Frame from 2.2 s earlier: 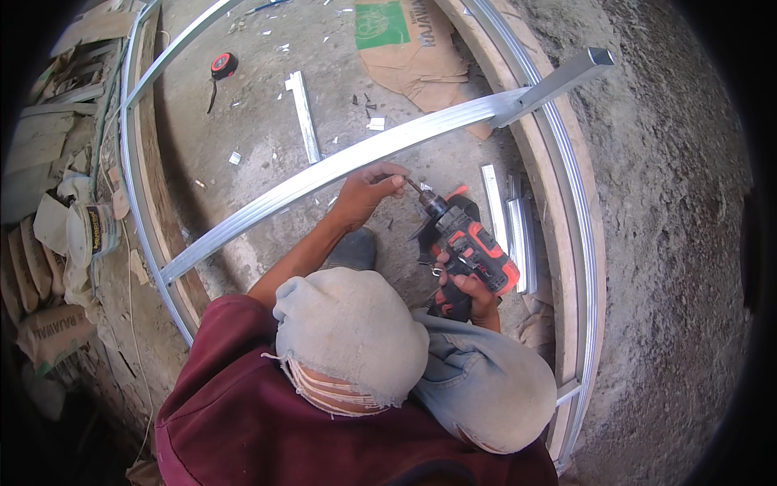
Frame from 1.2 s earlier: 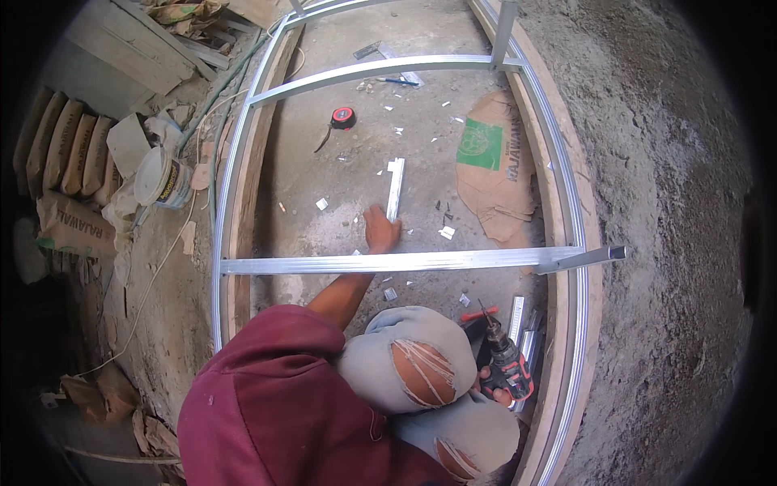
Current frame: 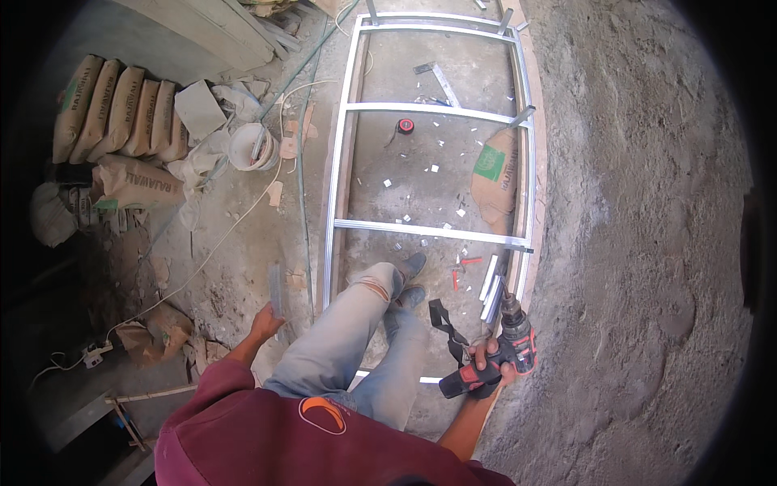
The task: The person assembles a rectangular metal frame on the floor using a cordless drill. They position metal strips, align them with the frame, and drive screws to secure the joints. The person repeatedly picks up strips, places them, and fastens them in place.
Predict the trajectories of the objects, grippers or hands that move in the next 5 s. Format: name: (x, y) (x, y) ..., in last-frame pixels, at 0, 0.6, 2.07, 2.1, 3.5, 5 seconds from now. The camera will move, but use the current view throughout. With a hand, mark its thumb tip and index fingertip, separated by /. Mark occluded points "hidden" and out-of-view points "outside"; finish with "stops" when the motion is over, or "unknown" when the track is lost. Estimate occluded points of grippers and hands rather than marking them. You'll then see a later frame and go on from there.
red and black cordless drill: (512, 343) (467, 233) (365, 165) (365, 165) (364, 156) (363, 153)
short metal channel strip: (277, 293) (167, 242) (374, 101) (373, 102) (373, 108) hidden
left hand: (284, 317)/(279, 305) (192, 256)/(187, 252) (378, 106)/(380, 96) (377, 106)/(380, 96) (375, 94)/(374, 78) (374, 102)/(376, 92)
right hand: (505, 368)/(500, 338) (447, 259)/(446, 225) (365, 172)/(375, 151) (365, 171)/(375, 150) (365, 164)/(371, 144) (368, 158)/(372, 141)

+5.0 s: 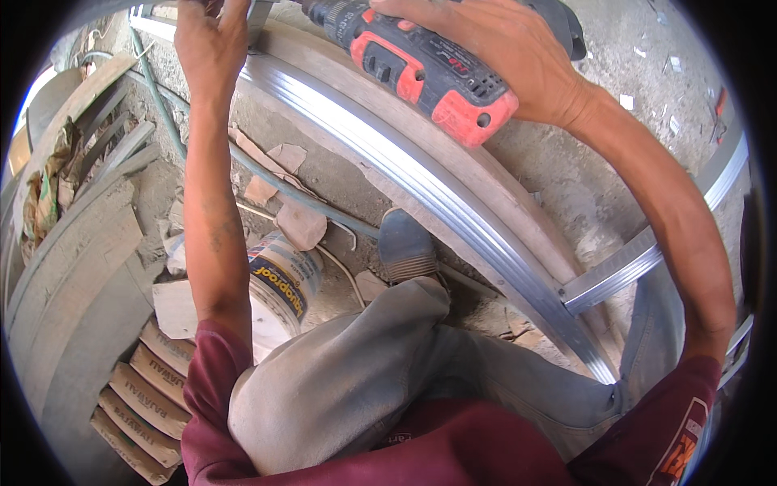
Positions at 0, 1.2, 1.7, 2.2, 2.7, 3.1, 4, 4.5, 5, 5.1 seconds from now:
red and black cordless drill: (419, 67) (424, 71) (425, 66) (416, 67) (421, 62) (420, 61) (414, 60) (399, 49) (403, 67) (473, 74)
short metal channel strip: hidden outside outside outside outside outside outside outside (173, 2) outside
right hand: (447, 67)/(389, 3) (448, 148)/(382, 5) (430, 70)/(374, 2) (426, 40)/(367, 8) (430, 30)/outside (423, 27)/outside (418, 23)/outside (402, 30)/(344, 2) (441, 34)/(355, 18) (500, 48)/(407, 22)

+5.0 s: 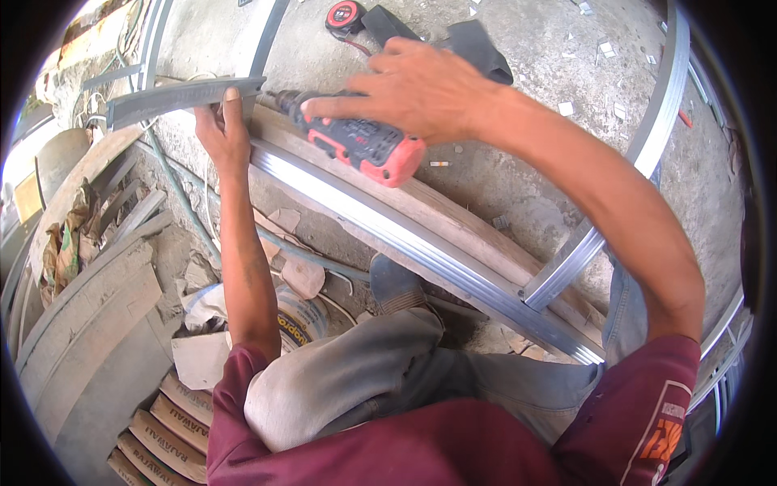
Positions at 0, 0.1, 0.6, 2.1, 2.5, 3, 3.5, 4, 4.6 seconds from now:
red and black cordless drill: (354, 140) (401, 135) (703, 210) (605, 69) (389, 164) (396, 164) (375, 149) (363, 152) (359, 146)
left hand: (231, 87)/(217, 77) (218, 93)/(211, 77) (495, 47)/(493, 34) (400, 88)/(405, 80) (263, 110)/(271, 105) (259, 106)/(276, 102) (240, 102)/(212, 101) (236, 82)/(216, 74) (222, 87)/(219, 75)
right hand: (379, 107)/(314, 109) (421, 107)/(347, 108) (697, 215)/(725, 180) (593, 115)/outside (428, 184)/(347, 103) (427, 160)/(347, 111) (400, 128)/(336, 115) (377, 142)/(328, 108) (388, 129)/(317, 114)

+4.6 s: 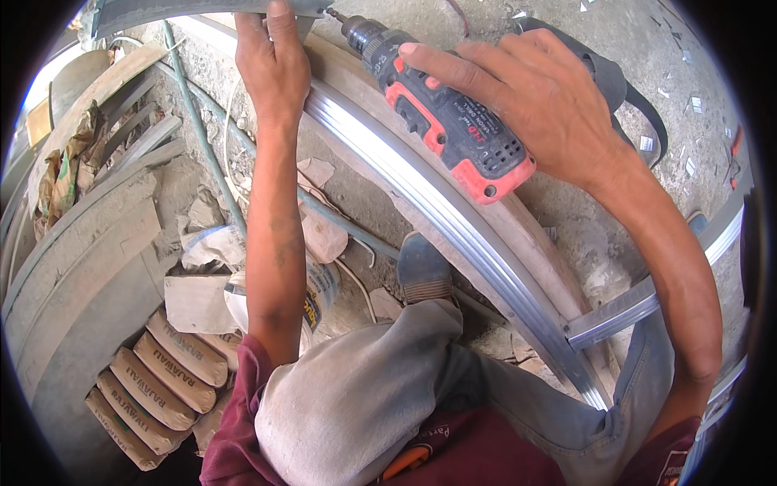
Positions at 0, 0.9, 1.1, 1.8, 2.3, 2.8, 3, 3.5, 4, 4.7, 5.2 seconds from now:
red and black cordless drill: (447, 115) (446, 119) (445, 119) (451, 115) (446, 113) (442, 107) (438, 105) (434, 96) (422, 98) (530, 140) hidden
short metal channel strip: (200, 7) (296, 22) (298, 16) (305, 14) (304, 15) hidden hidden hidden outside outside (236, 0)
left hand: (270, 3)/outside (274, 2)/outside (273, 1)/outside (273, 3)/outside (272, 2)/outside (272, 2)/outside (272, 0)/outside (273, 0)/outside (288, 2)/outside (280, 7)/(272, 1) (281, 19)/(272, 18)
right hand: (481, 103)/(406, 58) (480, 108)/(406, 55) (474, 108)/(400, 54) (474, 104)/(400, 50) (470, 104)/(394, 45) (470, 100)/(389, 42) (467, 97)/(384, 40) (449, 71)/(388, 39) (465, 75)/(380, 48) (578, 136)/(502, 64) unknown

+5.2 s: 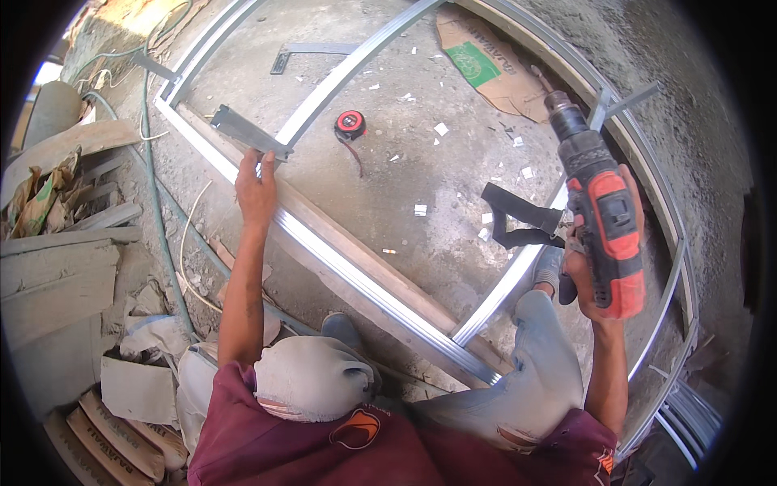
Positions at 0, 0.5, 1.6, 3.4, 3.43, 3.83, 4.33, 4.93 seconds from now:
red and black cordless drill: (605, 213) (669, 402) (650, 292) (667, 260) (667, 259) (655, 262) (660, 261) (720, 341)
short metal channel strip: (250, 132) (273, 136) stops
left hand: (270, 155)/(260, 152) (453, 149)/(450, 144) (529, 163)/(520, 158) (505, 151)/(500, 138) (503, 147)/(498, 133) (493, 144)/(490, 135) (499, 136)/(494, 134) (597, 231)/(577, 226)
right hand: (565, 236)/(598, 179) (649, 416)/(674, 377) (649, 310)/(636, 289) (687, 278)/(661, 270) (686, 276)/(660, 270) (679, 275)/(650, 278) (683, 278)/(654, 276) unknown

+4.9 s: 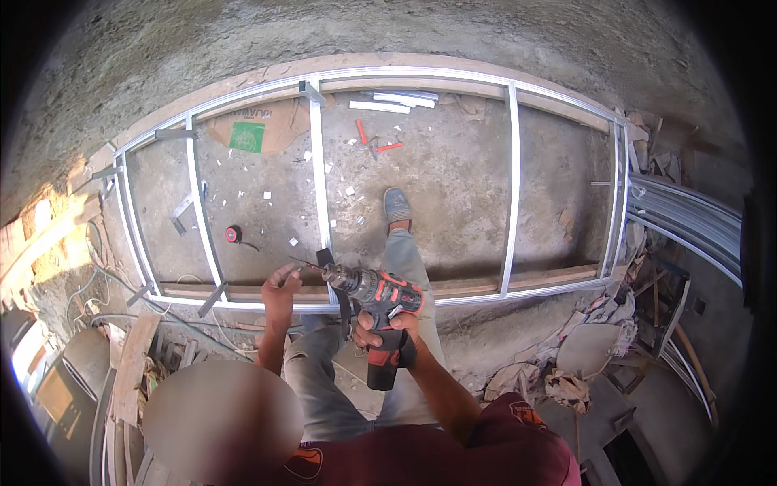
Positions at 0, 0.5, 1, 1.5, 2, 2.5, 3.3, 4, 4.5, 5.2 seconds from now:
red and black cordless drill: (382, 298) (470, 266) (575, 228) (582, 214) (588, 210) (649, 181) (659, 129) (654, 120) (582, 89) (580, 85)
short metal channel strip: (410, 94) (410, 94) (410, 94) (410, 94) (422, 116) (505, 107) (549, 70) (552, 125) (498, 131) (524, 127)
left hand: (295, 271)/(295, 267) (326, 221)/(330, 218) (395, 151)/(393, 152) (408, 136)/(401, 122) (402, 130)/(399, 117) (477, 110)/(472, 110) (536, 103)/(518, 94) (553, 131)/(534, 134) (510, 134)/(486, 134) (515, 116)/(496, 117)
right hand: (400, 325)/(366, 309) (491, 299)/(454, 298) (593, 258)/(569, 251) (593, 234)/(580, 227) (600, 225)/(588, 219) (663, 202)/(649, 193) (674, 145)/(662, 145) (669, 132)/(657, 134) (600, 99)/(589, 103) (592, 102)/(579, 101)

